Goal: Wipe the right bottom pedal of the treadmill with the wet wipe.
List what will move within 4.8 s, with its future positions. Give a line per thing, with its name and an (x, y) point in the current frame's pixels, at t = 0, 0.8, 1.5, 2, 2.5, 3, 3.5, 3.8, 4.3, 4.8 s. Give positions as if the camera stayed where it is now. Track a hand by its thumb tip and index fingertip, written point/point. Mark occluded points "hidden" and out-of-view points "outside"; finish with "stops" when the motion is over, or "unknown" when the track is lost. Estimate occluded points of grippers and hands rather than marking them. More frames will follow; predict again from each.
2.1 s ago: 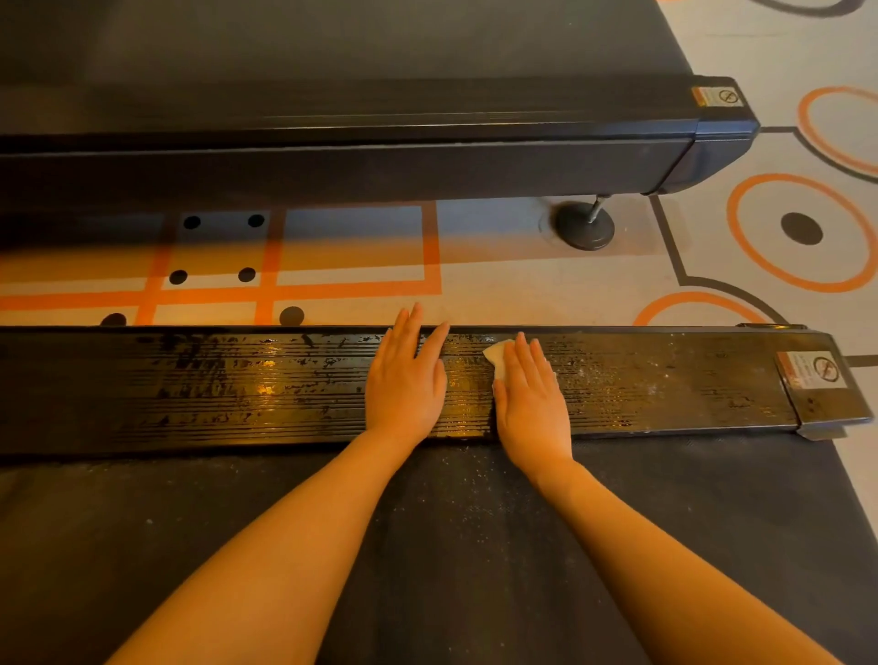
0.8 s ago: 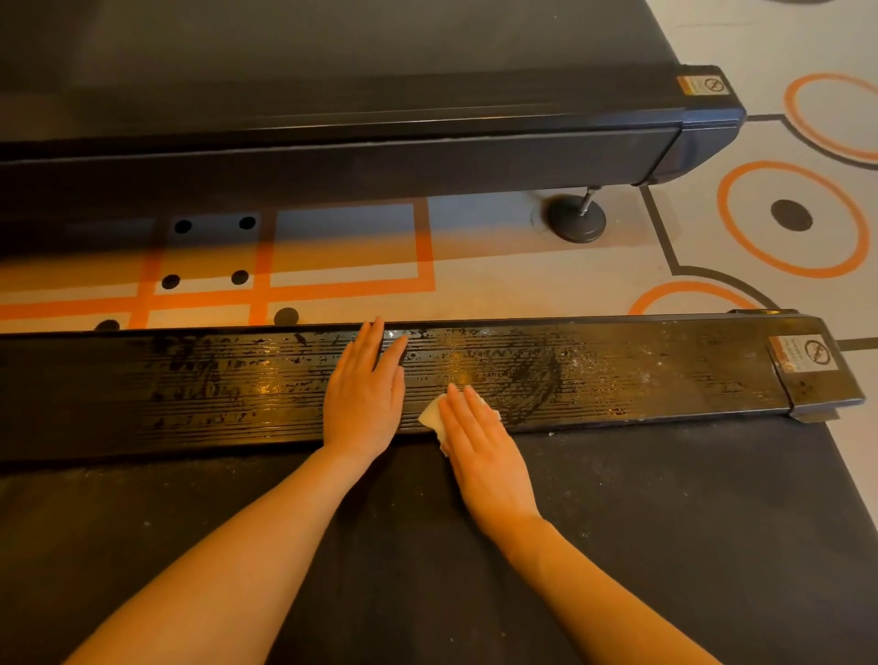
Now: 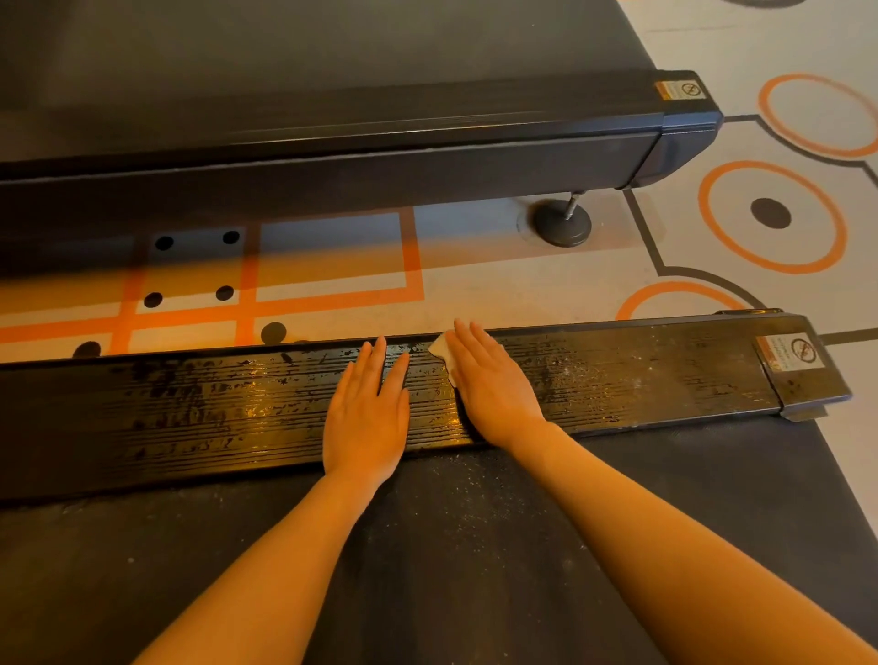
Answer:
white wet wipe: (449, 351) (514, 378) (524, 390) (557, 358) (509, 389) (532, 378) (549, 367) (547, 368) (530, 349) (534, 411)
left hand: (405, 385)/(397, 343) (404, 387)/(395, 348) (403, 392)/(393, 353) (405, 388)/(395, 348) (410, 389)/(399, 346) (417, 381)/(408, 345) (464, 384)/(464, 350) (462, 392)/(461, 356) (457, 399)/(458, 363) (462, 393)/(460, 361)
right hand: (456, 363)/(455, 321) (515, 391)/(519, 351) (528, 384)/(540, 359) (561, 345)/(566, 338) (495, 413)/(505, 393) (505, 421)/(513, 379) (521, 410)/(525, 365) (511, 403)/(525, 358) (499, 376)/(511, 335) (504, 451)/(511, 401)

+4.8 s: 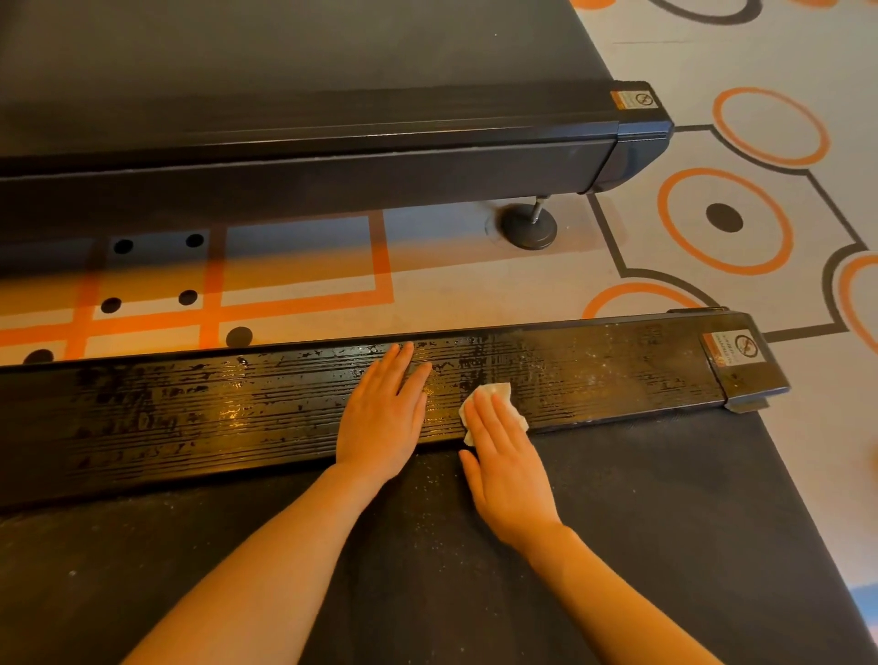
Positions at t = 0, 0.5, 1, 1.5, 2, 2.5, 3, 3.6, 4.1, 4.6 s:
white wet wipe: (491, 409) (519, 383) (526, 369) (524, 329) (540, 399) (549, 365) (558, 375) (565, 384) (568, 347) (569, 381)
left hand: (421, 393)/(420, 361) (423, 391)/(423, 354) (460, 376)/(459, 337) (466, 371)/(458, 329) (467, 374)/(459, 336) (466, 377)/(458, 340) (467, 377)/(458, 338) (469, 376)/(459, 338) (468, 376)/(459, 337) (480, 367)/(472, 328)
right hand: (461, 448)/(469, 399) (486, 413)/(501, 368) (497, 398)/(506, 357) (504, 343)/(503, 314) (508, 434)/(520, 386) (521, 390)/(537, 349) (531, 400)/(545, 360) (538, 410)/(554, 365) (540, 369)/(555, 330) (548, 403)/(562, 358)

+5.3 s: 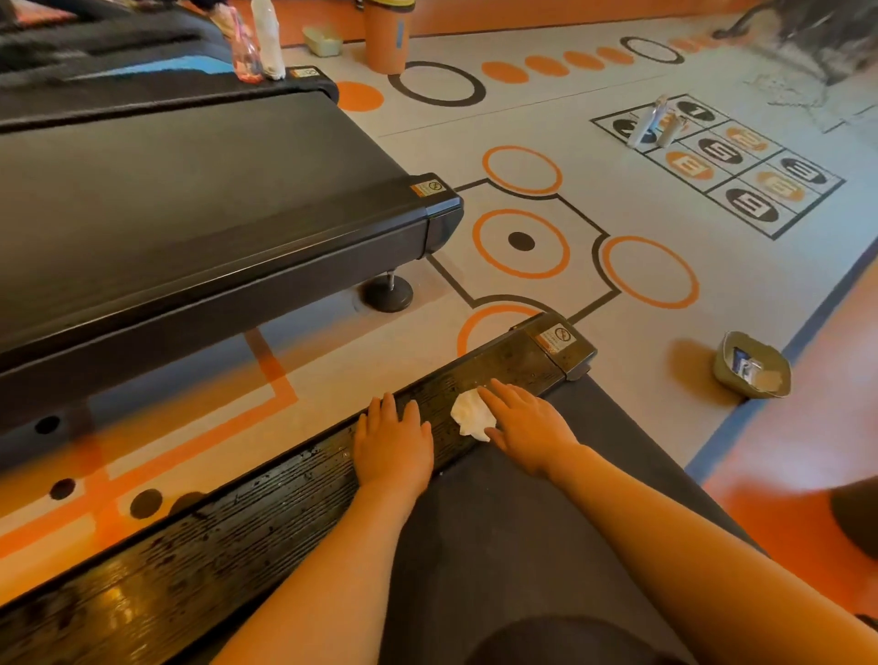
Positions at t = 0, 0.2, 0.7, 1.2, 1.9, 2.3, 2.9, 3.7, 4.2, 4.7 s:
white wet wipe: (473, 413) (473, 413) (473, 413) (473, 413) (473, 413) (473, 413) (470, 412) (464, 416) (456, 380) (464, 381)
left hand: (425, 414)/(408, 389) (421, 416)/(404, 395) (437, 421)/(423, 398) (446, 403)/(427, 383) (459, 405)/(435, 390) (452, 408)/(427, 393) (429, 419)/(404, 403) stops
right hand: (482, 426)/(479, 379) (473, 427)/(472, 379) (500, 412)/(503, 371) (524, 382)/(515, 351) (514, 398)/(497, 373) (502, 409)/(488, 384) (476, 437)/(454, 415) (472, 444)/(451, 413) (452, 401)/(438, 371) (459, 399)/(446, 369)

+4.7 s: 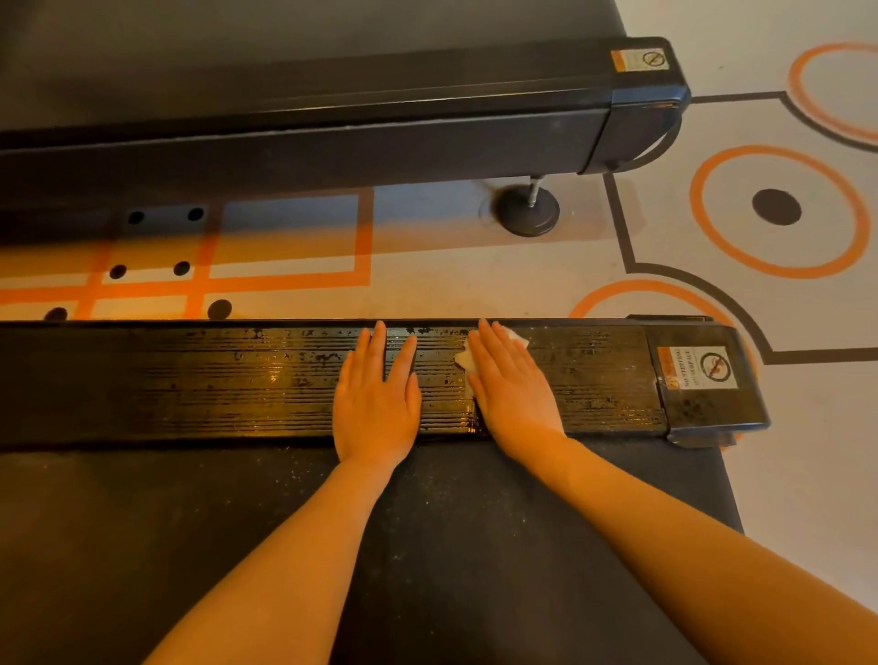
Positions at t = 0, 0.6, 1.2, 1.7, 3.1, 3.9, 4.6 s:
white wet wipe: (488, 351) (507, 404) (508, 398) (490, 333) (554, 390) (569, 376) (577, 362)
left hand: (407, 370)/(399, 334) (409, 375)/(400, 338) (409, 372)/(399, 337) (412, 372)/(401, 338) (458, 371)/(459, 329) (488, 382)/(484, 342) (488, 381)/(484, 341)
right hand: (469, 369)/(476, 322) (488, 442)/(496, 390) (494, 429)/(491, 384) (483, 340)/(482, 303) (529, 411)/(542, 368) (547, 390)/(559, 348) (554, 374)/(566, 332)

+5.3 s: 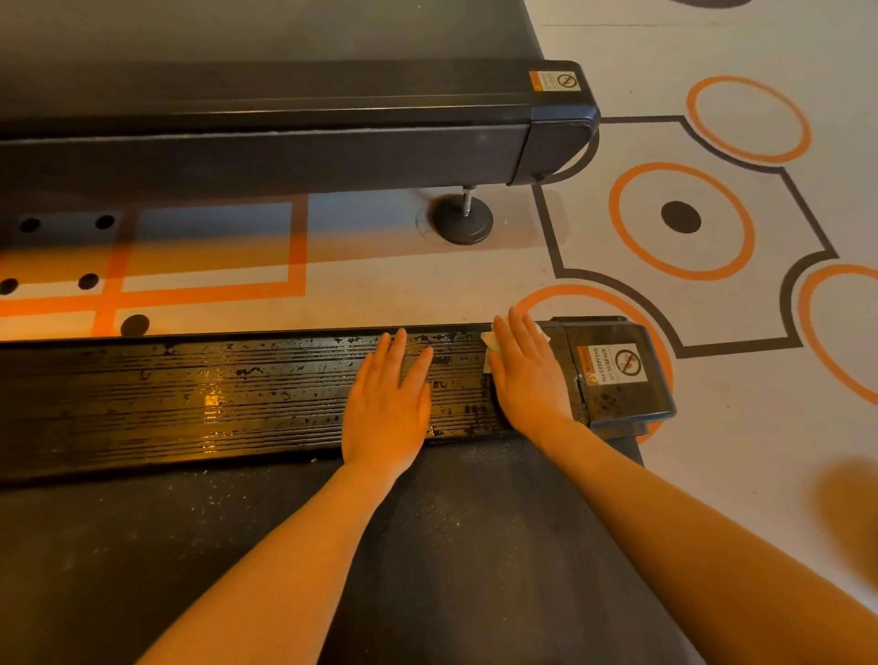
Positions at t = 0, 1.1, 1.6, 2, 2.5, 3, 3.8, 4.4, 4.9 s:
white wet wipe: (510, 341) (530, 395) (532, 357) (544, 408) (541, 346) (553, 401) (509, 421) (561, 410) (575, 362)
left hand: (427, 382)/(422, 337) (421, 386)/(419, 349) (424, 381)/(420, 342) (457, 370)/(460, 334) (466, 377)/(465, 336) (467, 378)/(465, 337) (464, 381)/(463, 343) (469, 377)/(466, 337) (463, 381)/(460, 343)
right hand: (492, 348)/(501, 310) (512, 411)/(523, 368) (514, 366)/(524, 328) (529, 412)/(542, 370) (526, 349)/(538, 313) (536, 411)/(547, 374) (490, 444)/(498, 401) (555, 411)/(566, 371) (567, 363)/(581, 328)

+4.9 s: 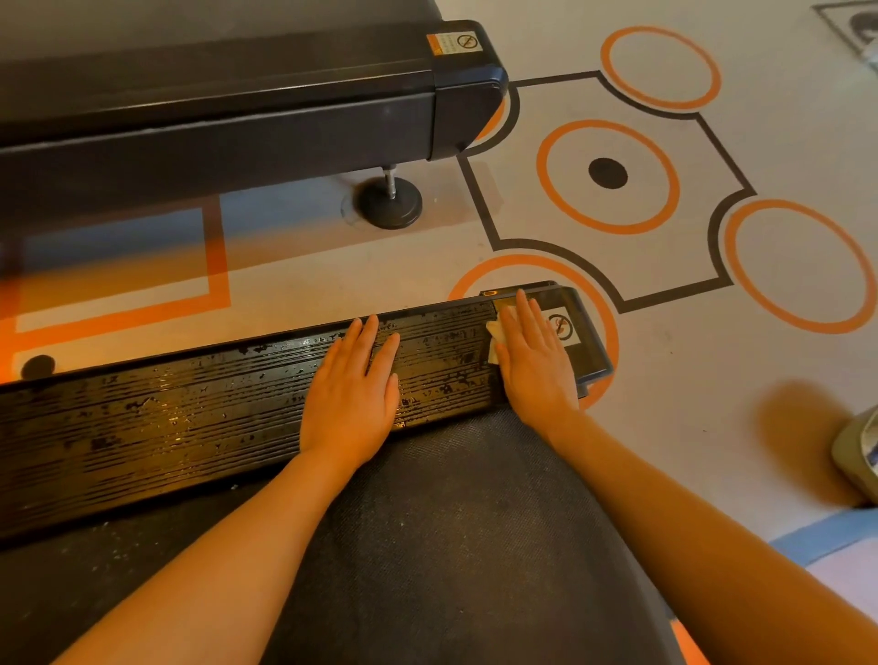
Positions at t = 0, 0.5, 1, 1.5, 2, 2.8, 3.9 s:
white wet wipe: (505, 335) (515, 330) (526, 342) (529, 314) (545, 361) (549, 357) (555, 313)
left hand: (391, 373)/(384, 334) (392, 374)/(386, 332) (393, 372)/(386, 332) (392, 373)/(385, 331) (421, 361)/(413, 317) (473, 365)/(463, 324) (469, 368)/(459, 328)
right hand: (497, 337)/(507, 298) (507, 336)/(516, 298) (523, 353)/(533, 312) (523, 324)/(534, 290) (541, 367)/(553, 329) (544, 365)/(554, 325) (550, 322)/(560, 289)

